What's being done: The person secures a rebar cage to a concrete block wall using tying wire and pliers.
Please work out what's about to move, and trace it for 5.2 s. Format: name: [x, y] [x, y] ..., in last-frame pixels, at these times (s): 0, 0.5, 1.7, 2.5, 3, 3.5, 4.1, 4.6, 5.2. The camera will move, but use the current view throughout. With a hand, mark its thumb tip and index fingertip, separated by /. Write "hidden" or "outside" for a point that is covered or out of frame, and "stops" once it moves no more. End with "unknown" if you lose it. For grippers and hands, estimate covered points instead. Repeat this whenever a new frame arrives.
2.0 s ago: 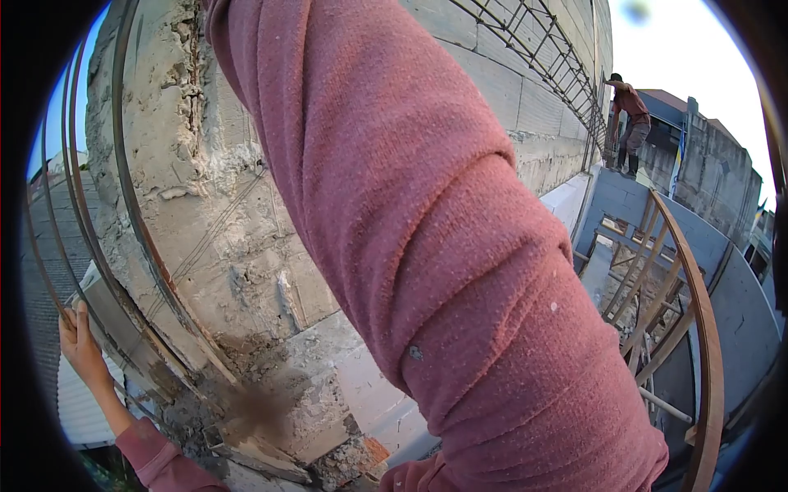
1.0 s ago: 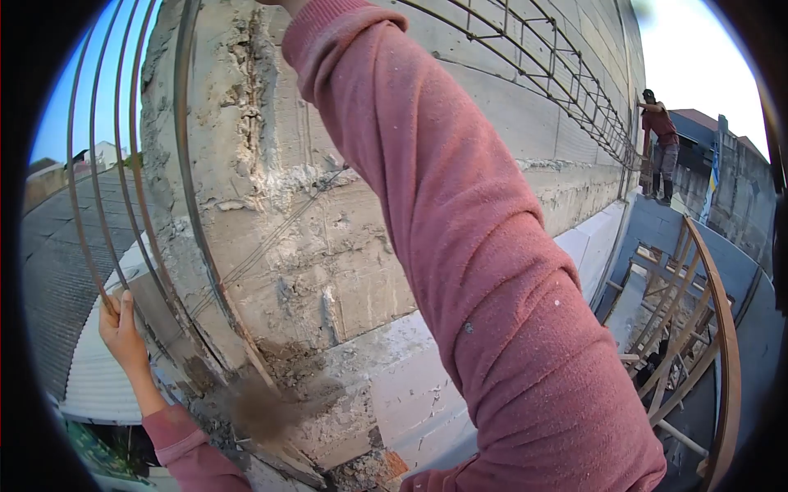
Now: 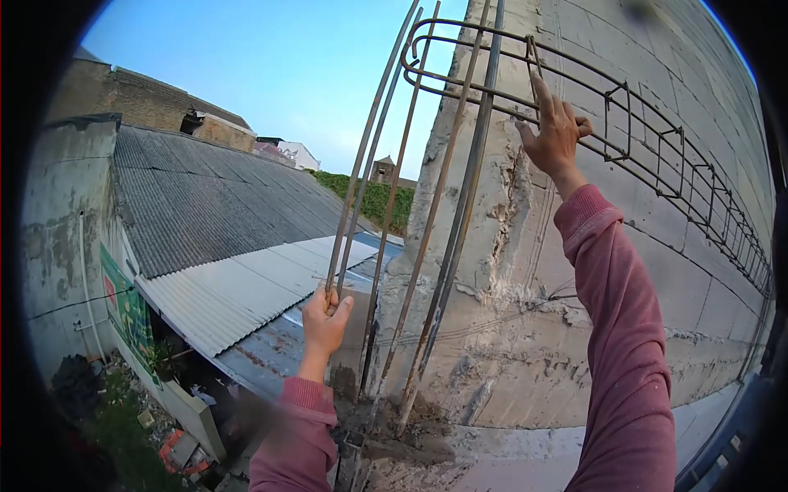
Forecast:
long rebar cage: [640, 135] [639, 129] [669, 152] [617, 103] [613, 114] [621, 113] [625, 118] [627, 140] [628, 149]
left hand: [347, 298]/[333, 308] [346, 295]/[335, 305] [501, 130]/[493, 61] [375, 161]/[368, 181] [371, 162]/[364, 178] [377, 163]/[375, 181] [376, 160]/[368, 175] [372, 166]/[374, 178] [372, 170]/[374, 181]
right hand: [521, 123]/[533, 75] [528, 111]/[551, 76] [581, 132]/[588, 131] [552, 107]/[564, 109] [554, 112]/[566, 116] [545, 106]/[555, 110] [541, 112]/[550, 116] [540, 134]/[549, 140] [527, 150]/[556, 158]

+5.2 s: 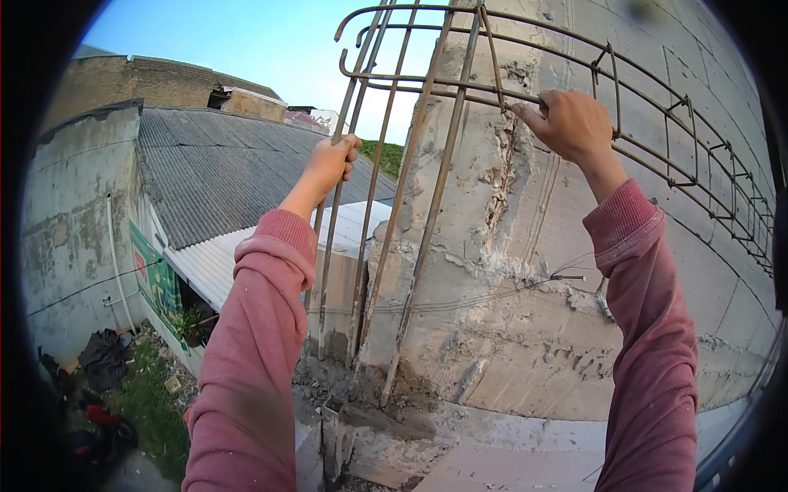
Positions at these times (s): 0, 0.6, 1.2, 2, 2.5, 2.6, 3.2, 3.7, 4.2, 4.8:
long rebar cage: [640, 108] [627, 90] [605, 43] [594, 23] [588, 16] [586, 10] [594, 4] [614, 20] [617, 18] [602, 10]
left hand: [353, 136]/[359, 146] [360, 139]/[353, 153] [359, 137]/[349, 154] [353, 135]/[354, 151] [358, 135]/[357, 152] [355, 135]/[355, 152] [352, 135]/[353, 152] [433, 140]/[401, 105] [451, 157]/[450, 144] [449, 148]/[446, 131]
right hand: [515, 107]/[555, 117] [517, 93]/[552, 103] [520, 38]/[552, 48] [513, 7]/[544, 17] outside/[548, 8] outside/[546, 4] outside outside/[540, 3] outside/[546, 5] outside

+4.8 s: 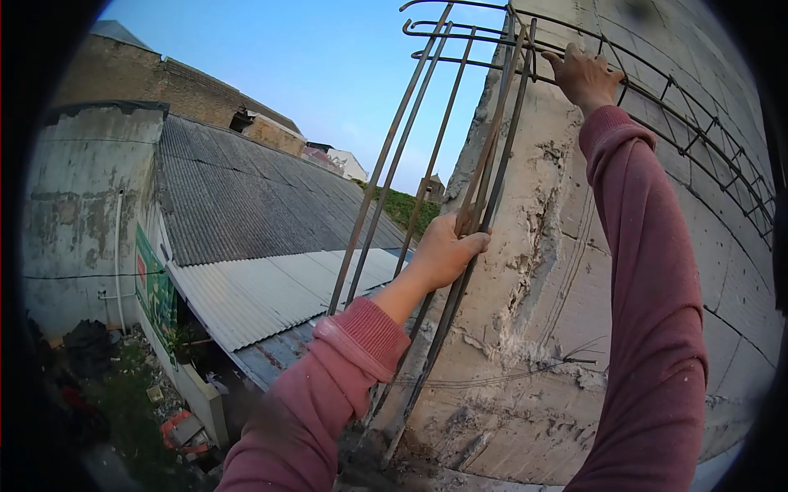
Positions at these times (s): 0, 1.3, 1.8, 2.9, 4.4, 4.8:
long rebar cage: [640, 89] [639, 74] [624, 67] [623, 67] [632, 78] [634, 83]
left hand: [484, 235]/[481, 213] [467, 235]/[460, 224] [452, 233]/[441, 220] [452, 236]/[444, 221] [482, 233]/[460, 162] [488, 246]/[476, 180]
right hand: [550, 53]/[574, 52] [549, 22]/[576, 19] [548, 48]/[575, 44] [542, 44]/[569, 43] [539, 52]/[563, 53] [544, 54]/[563, 60]

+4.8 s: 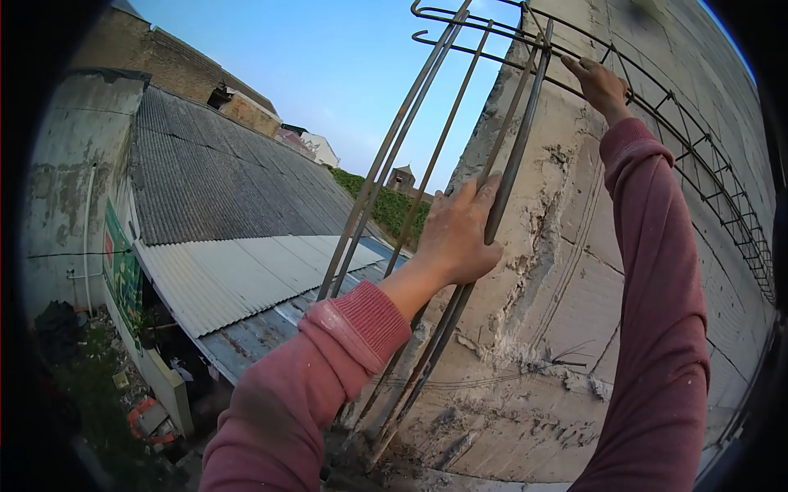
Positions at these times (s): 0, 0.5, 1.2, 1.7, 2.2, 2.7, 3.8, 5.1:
long rebar cage: [646, 103] [646, 97] [649, 111] [669, 182] [647, 266] [624, 316] [569, 301] [565, 329]
left hand: [496, 246]/[489, 176] [491, 248]/[486, 174] [489, 249]/[466, 171] [510, 255]/[489, 180] [460, 267]/[436, 202] [440, 224]/[428, 189] [442, 209]/[424, 209] [421, 255]/[408, 250]
right hand: [564, 60]/[579, 69] [565, 54]/[579, 58] [564, 72]/[576, 82] [570, 148]/[582, 156] [541, 274]/[557, 279] [525, 335]/[541, 336] [636, 274]/[652, 259] [645, 289]/[650, 294]

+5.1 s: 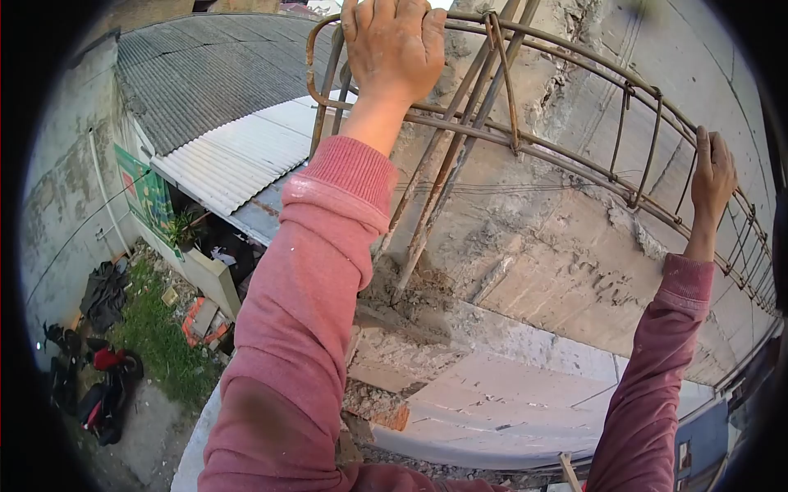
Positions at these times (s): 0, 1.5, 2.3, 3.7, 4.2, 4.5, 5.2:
long rebar cage: [616, 129] [706, 199] [706, 200] hidden hidden hidden hidden
left hand: [434, 18]/[419, 16] outside [409, 2]/[388, 9] [683, 185]/[691, 148] [690, 370]/[711, 353] [655, 384]/[669, 367] [695, 403]/[704, 391]
right hand: [700, 129]/[704, 142] [678, 123]/[691, 126] [683, 126]/[695, 134] unknown

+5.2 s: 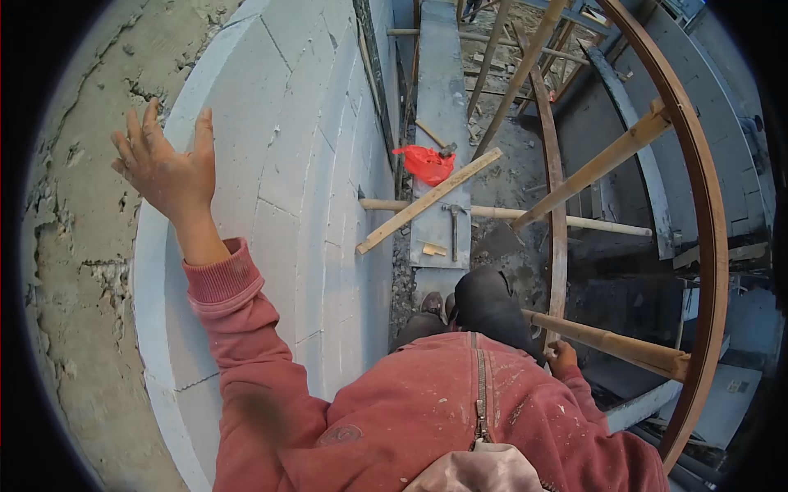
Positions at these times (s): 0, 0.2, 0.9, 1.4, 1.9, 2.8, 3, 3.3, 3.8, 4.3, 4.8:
left hand: [203, 122]/[148, 110] [223, 98]/[173, 98] [229, 79]/[178, 63] [250, 1]/[223, 5] [249, 5]/[224, 11] outside outside outside outside outside outside
right hand: [545, 355]/[550, 348] [555, 345]/[559, 342] [510, 99]/[511, 97] [431, 4]/[430, 5] outside unknown

